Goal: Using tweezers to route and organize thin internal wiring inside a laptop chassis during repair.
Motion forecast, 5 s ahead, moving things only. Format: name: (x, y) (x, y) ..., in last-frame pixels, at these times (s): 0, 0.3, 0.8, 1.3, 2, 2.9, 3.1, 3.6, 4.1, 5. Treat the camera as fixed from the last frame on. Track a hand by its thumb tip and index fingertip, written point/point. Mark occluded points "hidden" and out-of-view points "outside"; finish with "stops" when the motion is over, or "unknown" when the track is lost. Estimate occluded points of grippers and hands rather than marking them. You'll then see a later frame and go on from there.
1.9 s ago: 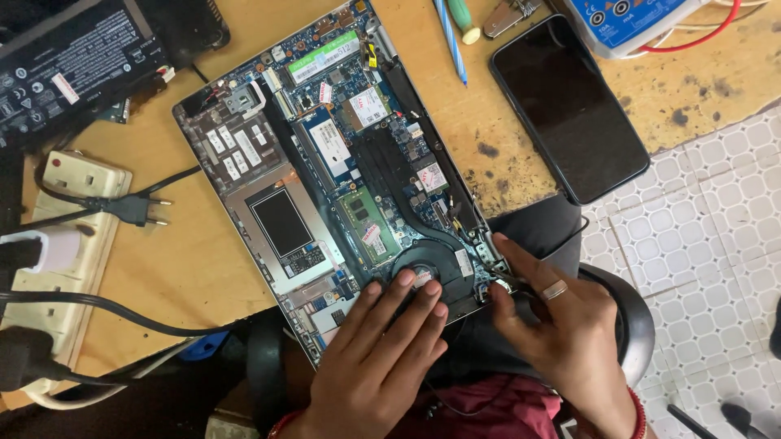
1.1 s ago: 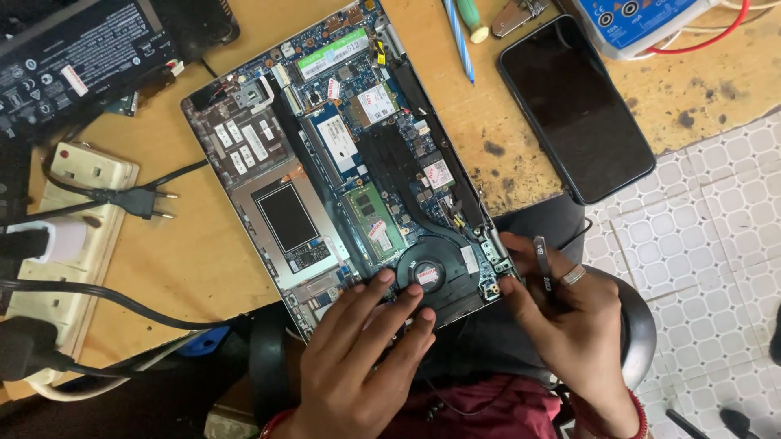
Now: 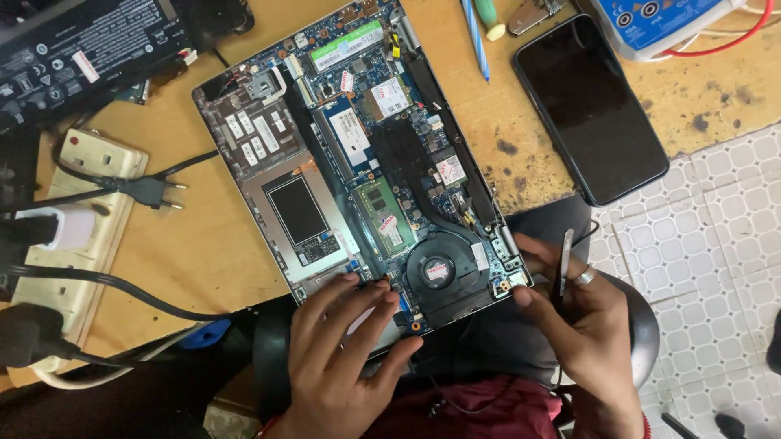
black metal tweezers: (564, 266) (574, 271) (580, 259) (570, 259) (596, 259) (576, 304) hidden hidden hidden (564, 270)
left hand: (422, 337)/(394, 298) (420, 341)/(402, 320) (421, 342)/(419, 340) (419, 328)/(414, 332) (424, 347)/(394, 331) (423, 343)/(404, 333) (423, 343)/(404, 335) (426, 339)/(406, 334) (428, 341)/(407, 331) (422, 335)/(413, 318)
right hand: (515, 291)/(520, 240) (524, 289)/(526, 247) (521, 286)/(531, 248) (517, 273)/(526, 251) (557, 268)/(553, 253) (533, 284)/(542, 272) (514, 292)/(531, 246) (508, 281)/(525, 249) (510, 282)/(524, 254) (511, 276)/(520, 248)

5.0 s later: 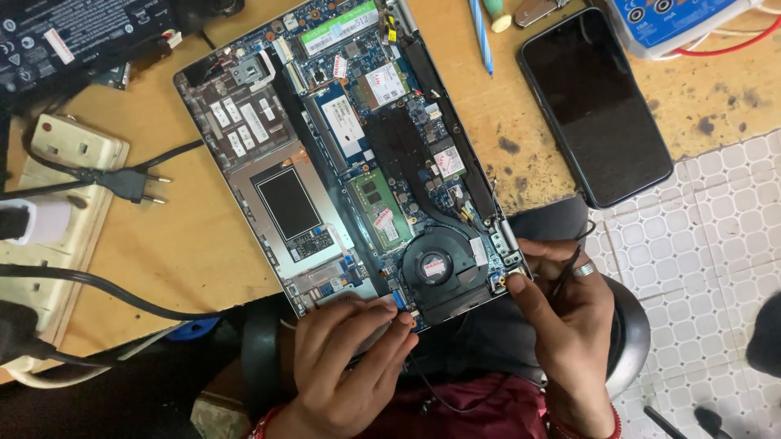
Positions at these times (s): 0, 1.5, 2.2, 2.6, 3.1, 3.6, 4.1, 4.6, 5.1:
black metal tweezers: (565, 272) (556, 296) (590, 270) (667, 349) (627, 327) (601, 294) (602, 294) (680, 294) (524, 221)
left hand: (418, 337)/(409, 320) (428, 346)/(410, 339) (429, 333)/(418, 329) (426, 338)/(413, 326) (423, 335)/(412, 323) (424, 339)/(413, 328) (434, 331)/(411, 320) (432, 334)/(419, 326) (435, 340)/(421, 332)
right hand: (511, 277)/(520, 249) (516, 294)/(514, 278) (548, 275)/(547, 261) (631, 342)/(613, 309) (608, 321)/(618, 322) (603, 294)/(606, 294) (602, 293)/(609, 293) (664, 288)/(655, 277) (484, 219)/(501, 202)

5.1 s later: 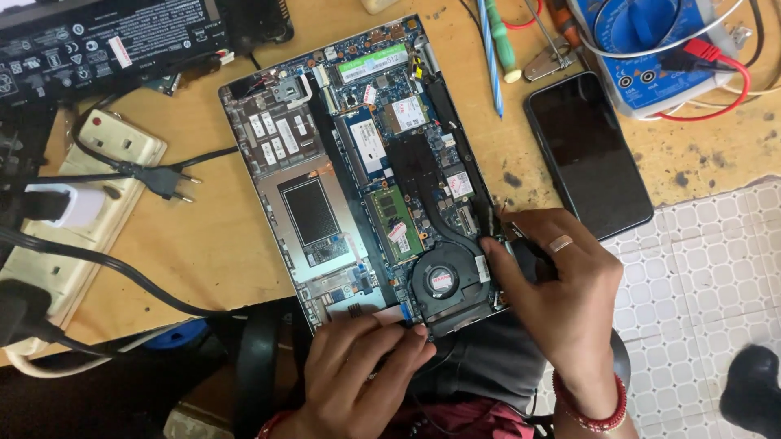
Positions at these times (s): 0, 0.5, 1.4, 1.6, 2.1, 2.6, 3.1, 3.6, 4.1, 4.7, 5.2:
black metal tweezers: (522, 241) (532, 228) (415, 3) (400, 0) outside outside (418, 5) (426, 6) (686, 219) (522, 207) (549, 230)
thin black antenna wire: (498, 217) (498, 217) (498, 217) (498, 217) (498, 217) (498, 217) (498, 217) (498, 217) (498, 217) (497, 222) (504, 235)
left hand: (434, 349)/(423, 339) (439, 357)/(425, 342) (450, 345)/(422, 343) (450, 346)/(420, 340) (440, 341)/(421, 344) (433, 341)/(417, 344) (434, 343)/(422, 338) (460, 345)/(459, 328) (462, 336)/(464, 321) stops
right hand: (487, 238)/(503, 223) (496, 238)/(501, 213) (415, 4)/outside (386, 14)/(394, 12) (397, 30)/(400, 27) (396, 33)/(414, 37) (398, 28)/(398, 24) (411, 31)/(415, 16) (665, 228)/(642, 230) (494, 222)/(500, 208) (530, 238)/(529, 231)

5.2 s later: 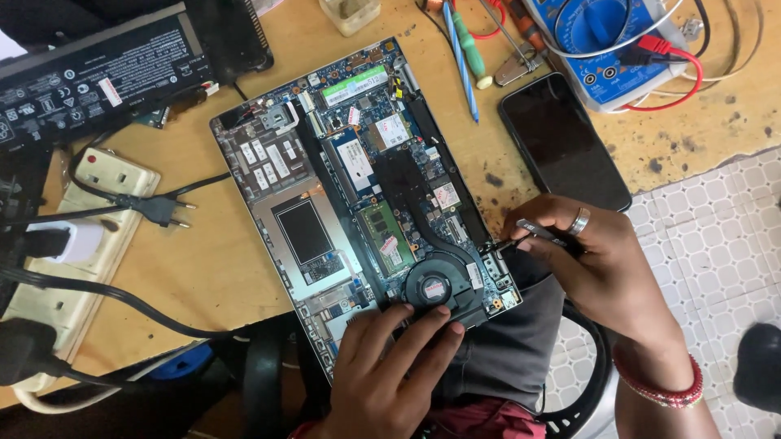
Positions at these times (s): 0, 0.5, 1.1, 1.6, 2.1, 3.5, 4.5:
black metal tweezers: (535, 234) (540, 236) (541, 241) (598, 258) (584, 303) (576, 289) (570, 295)
thin black antenna wire: (493, 241) (499, 238) (497, 243) (494, 224) stops
left hand: (461, 337)/(458, 332) (456, 338)/(456, 326) (458, 345)/(457, 333) (448, 339)/(453, 325) (445, 349)/(454, 325) (435, 352)/(441, 338) (434, 353)/(440, 338)
right hand: (517, 243)/(516, 236) (523, 240)/(518, 248) (524, 247)/(523, 251) (593, 266)/(580, 272) (576, 301)/(584, 298) (568, 279)/(570, 280) (573, 291)/(576, 283)

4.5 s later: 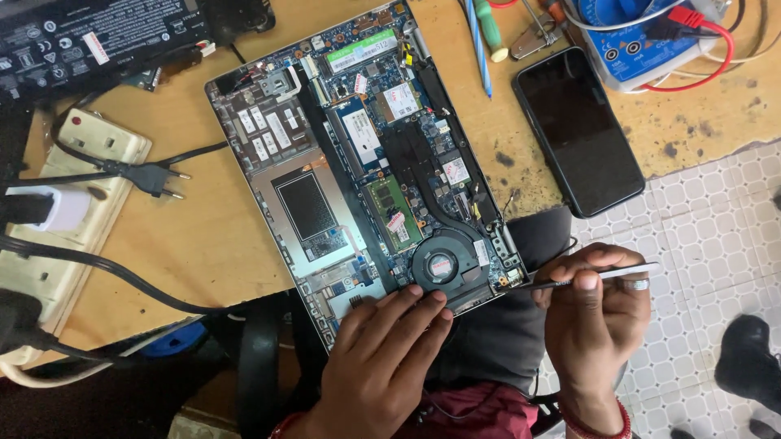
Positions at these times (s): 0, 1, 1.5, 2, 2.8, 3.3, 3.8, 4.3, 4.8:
black metal tweezers: (586, 278) (587, 271) (584, 274) (606, 295) (612, 273) (598, 287) (561, 293) (544, 301) (488, 303)
left hand: (443, 334)/(450, 318) (445, 335)/(452, 317) (444, 332)/(451, 318) (448, 329)/(451, 316) (459, 362)/(456, 347) unknown
right hand: (590, 273)/(592, 266) (591, 261)/(596, 248) (590, 269)/(590, 255) (611, 296)/(615, 285) (622, 271)/(618, 261) (650, 283)/(642, 268) (595, 292)/(592, 286) (545, 303)/(549, 292) (484, 305)/(493, 298)

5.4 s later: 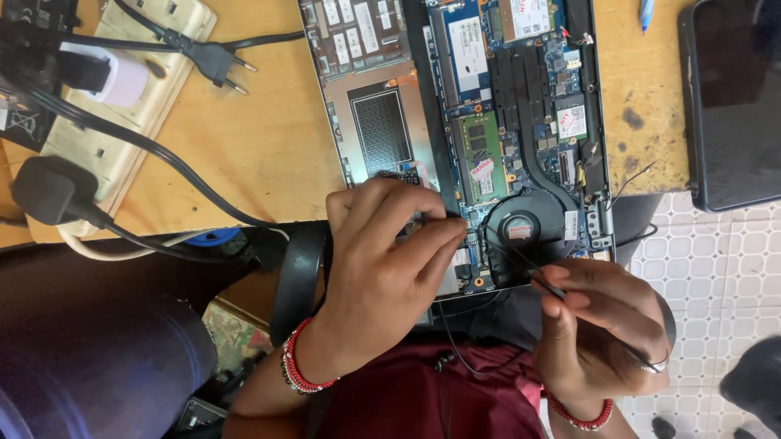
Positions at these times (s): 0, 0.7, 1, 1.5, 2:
black metal tweezers: (564, 296) (562, 289) (562, 290) (565, 285) (568, 281)
right hand: (557, 301)/(579, 305) (555, 292)/(580, 298) (555, 292)/(579, 298) (555, 286)/(576, 290) (562, 283)/(584, 286)

